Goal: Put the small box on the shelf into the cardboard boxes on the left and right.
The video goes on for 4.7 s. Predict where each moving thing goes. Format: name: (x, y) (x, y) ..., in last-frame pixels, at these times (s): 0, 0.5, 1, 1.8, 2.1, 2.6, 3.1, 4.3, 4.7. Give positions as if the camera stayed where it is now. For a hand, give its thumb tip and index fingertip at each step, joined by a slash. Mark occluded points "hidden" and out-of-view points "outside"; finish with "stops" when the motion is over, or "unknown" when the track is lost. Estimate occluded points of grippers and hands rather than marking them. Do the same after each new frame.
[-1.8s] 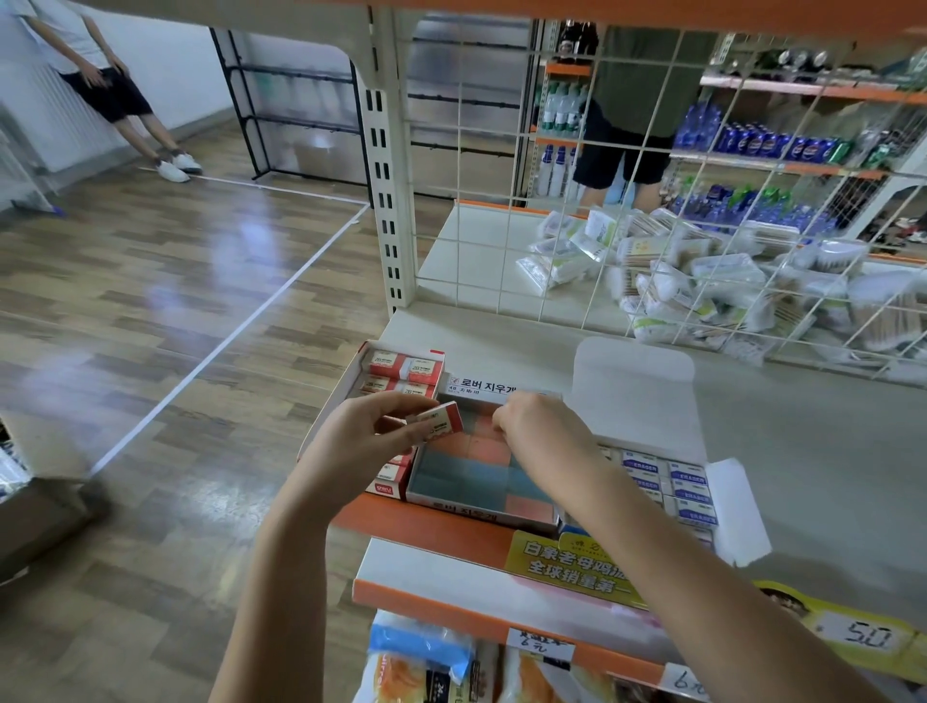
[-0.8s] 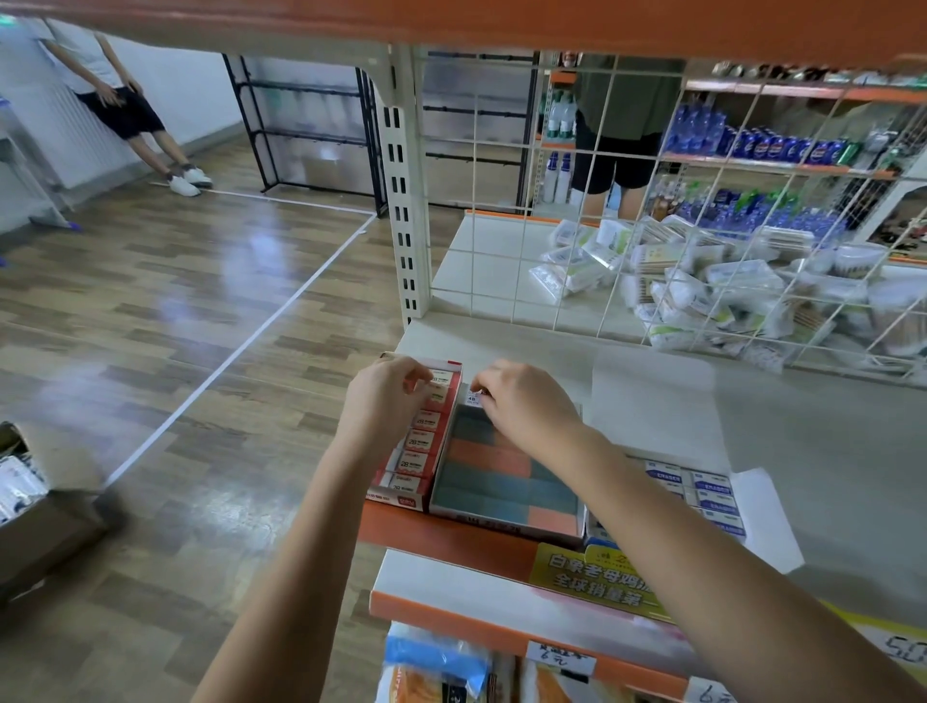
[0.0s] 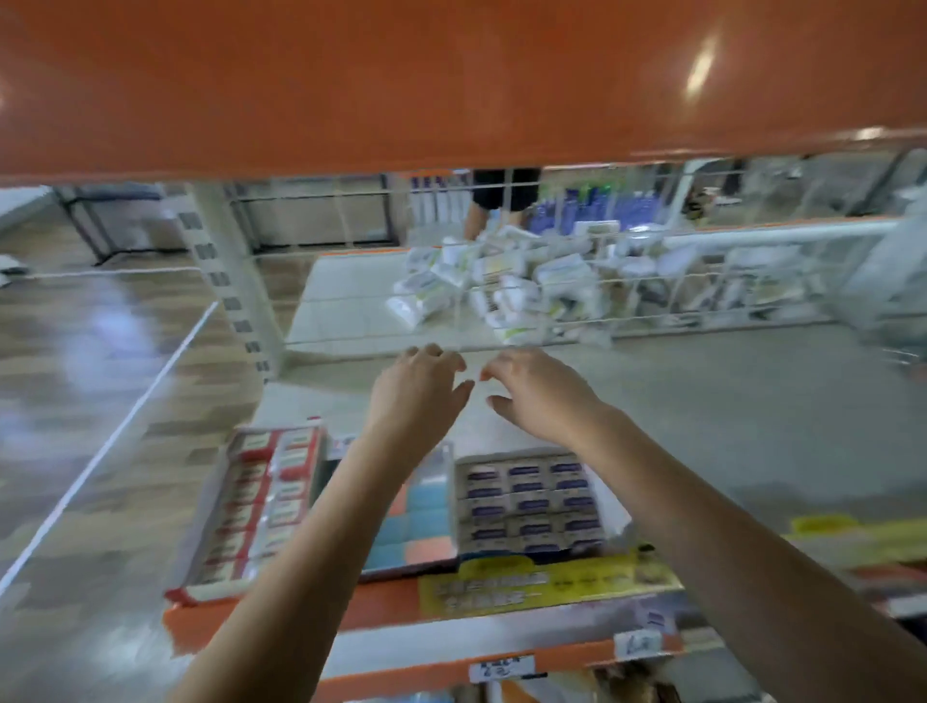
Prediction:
pink eraser: hidden hidden outside outside (919, 387) (876, 402) (665, 437) (389, 492) (410, 470)
blue and white boxed eraser: hidden hidden outside outside outside (914, 412) (708, 432) (490, 527) (488, 530)
left hand: (471, 371)/(461, 354) (851, 423)/(829, 389) outside outside/(921, 366) (897, 369)/(897, 377) (845, 401)/(863, 390) (642, 451)/(652, 419) (375, 488)/(383, 467) (397, 461)/(403, 442)
right hand: (483, 390)/(476, 366) (853, 419)/(843, 392) outside outside outside (925, 427)/(913, 403) (712, 442)/(698, 421) (480, 525)/(470, 505) (467, 472)/(446, 441)

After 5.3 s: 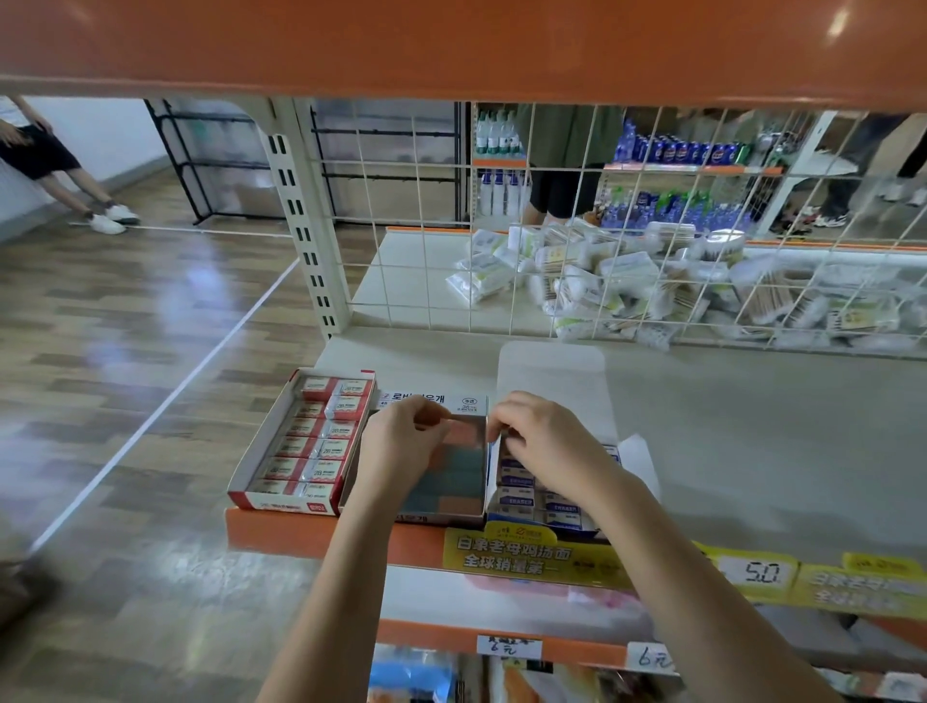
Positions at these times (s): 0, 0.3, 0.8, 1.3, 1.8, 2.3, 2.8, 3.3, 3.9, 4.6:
left hand: (448, 418)/(447, 408) (447, 417)/(447, 408) (454, 423)/(456, 414) (453, 420)/(457, 414) (454, 433)/(453, 414) (459, 430)/(460, 411) (463, 425)/(478, 400) (455, 438)/(473, 427) (465, 438)/(485, 424) (815, 401)/(804, 372)
right hand: (508, 433)/(487, 439) (509, 432)/(490, 439) (506, 427)/(489, 436) (495, 431)/(485, 430) (493, 435)/(485, 432) (492, 435)/(485, 432) (498, 432)/(486, 431) (502, 429)/(488, 432) (494, 428)/(482, 425) (820, 435)/(814, 403)

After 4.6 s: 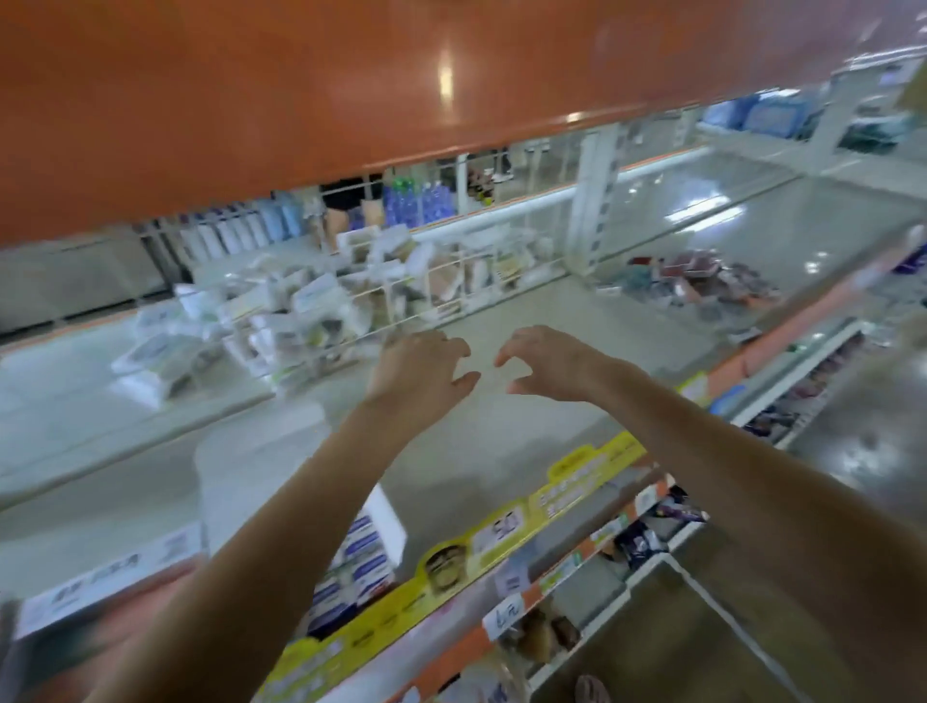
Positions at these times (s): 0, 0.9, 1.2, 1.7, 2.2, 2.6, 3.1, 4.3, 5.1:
blue and white boxed eraser: hidden hidden (665, 294) (651, 304) (515, 366) (320, 489) (2, 651) outside (45, 632)
red and white boxed eraser: hidden (743, 270) (740, 272) (730, 284) (588, 330) (394, 436) (25, 605) outside hidden
left hand: (480, 365)/(469, 341) (669, 285)/(666, 281) (653, 279)/(667, 278) (652, 301)/(650, 294) (514, 373)/(514, 356) (320, 515)/(314, 483) (3, 674)/outside outside (33, 659)/(26, 625)
right hand: (503, 383)/(492, 358) (728, 281)/(738, 285) (720, 280)/(734, 280) (709, 302)/(704, 282) (563, 345)/(548, 350) (377, 430)/(367, 439) (95, 552)/(85, 563) outside (118, 560)/(111, 530)

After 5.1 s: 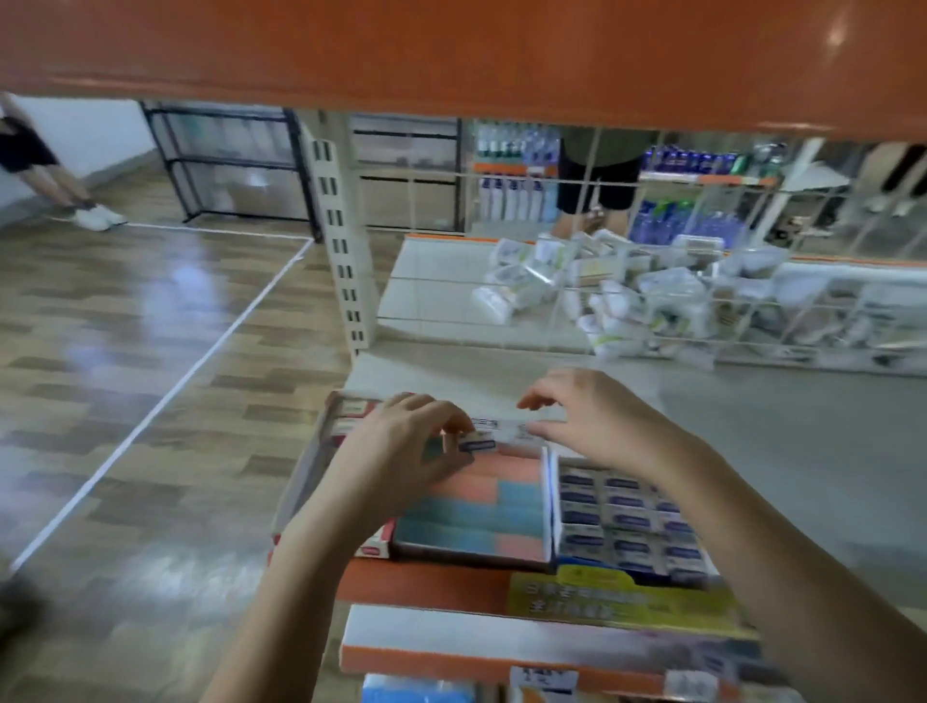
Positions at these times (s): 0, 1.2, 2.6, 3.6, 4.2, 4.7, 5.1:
blue and white boxed eraser: (477, 442) (615, 538) hidden hidden hidden hidden hidden
pink eraser: hidden hidden hidden outside outside (916, 477) (662, 464)
pink eraser: hidden hidden hidden outside outside outside (764, 471)
left hand: (469, 455)/(466, 430) (655, 538)/(642, 512) outside outside outside (880, 464)/(918, 491) (642, 453)/(656, 480)
right hand: (520, 421)/(511, 397) (717, 492)/(702, 457) outside outside outside outside (754, 485)/(762, 454)

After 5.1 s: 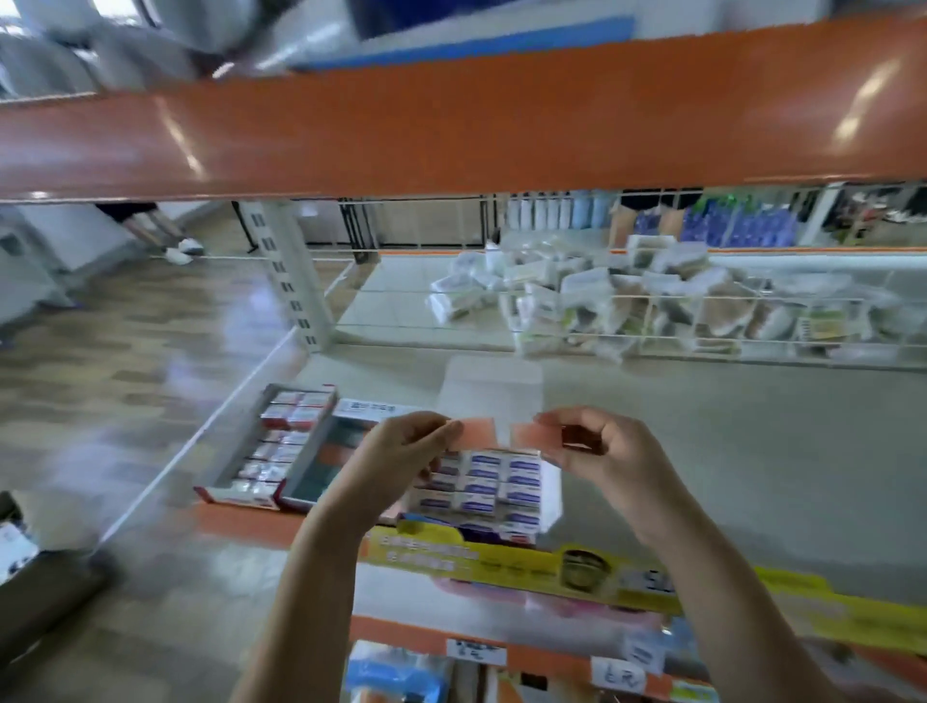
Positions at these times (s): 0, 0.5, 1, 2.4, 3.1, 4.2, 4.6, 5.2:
pink eraser: (472, 433) (330, 417) (302, 417) (336, 445) (352, 452) hidden hidden hidden
pink eraser: (535, 436) (381, 424) (339, 424) (336, 432) stops
left hand: (458, 425)/(462, 446) (325, 409)/(320, 427) (293, 409)/(304, 411) (337, 431)/(345, 424) (360, 439)/(373, 428) (761, 449)/(768, 417) outside outside
right hand: (536, 450)/(534, 422) (388, 437)/(376, 408) (342, 418)/(340, 406) (375, 401)/(379, 385) (380, 403)/(382, 399) (803, 454)/(818, 421) outside outside

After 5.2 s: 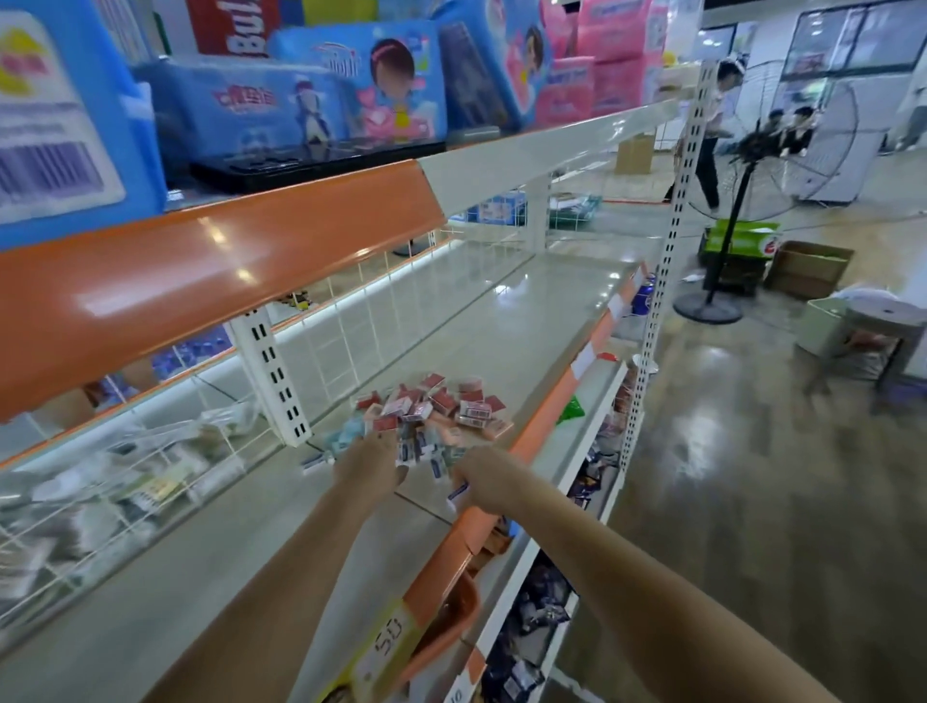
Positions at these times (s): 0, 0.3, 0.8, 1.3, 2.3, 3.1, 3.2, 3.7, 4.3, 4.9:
blue and white boxed eraser: (404, 451) (398, 450) (374, 470) (247, 582) hidden hidden hidden hidden hidden hidden
blue and white boxed eraser: (459, 494) (455, 494) (431, 484) (300, 562) hidden hidden hidden hidden hidden hidden
left hand: (406, 461)/(391, 431) (405, 453)/(387, 427) (397, 477)/(372, 444) (289, 576)/(266, 569) unknown
right hand: (473, 483)/(472, 490) (474, 478)/(463, 484) (426, 487)/(429, 480) (298, 582)/(286, 556) unknown

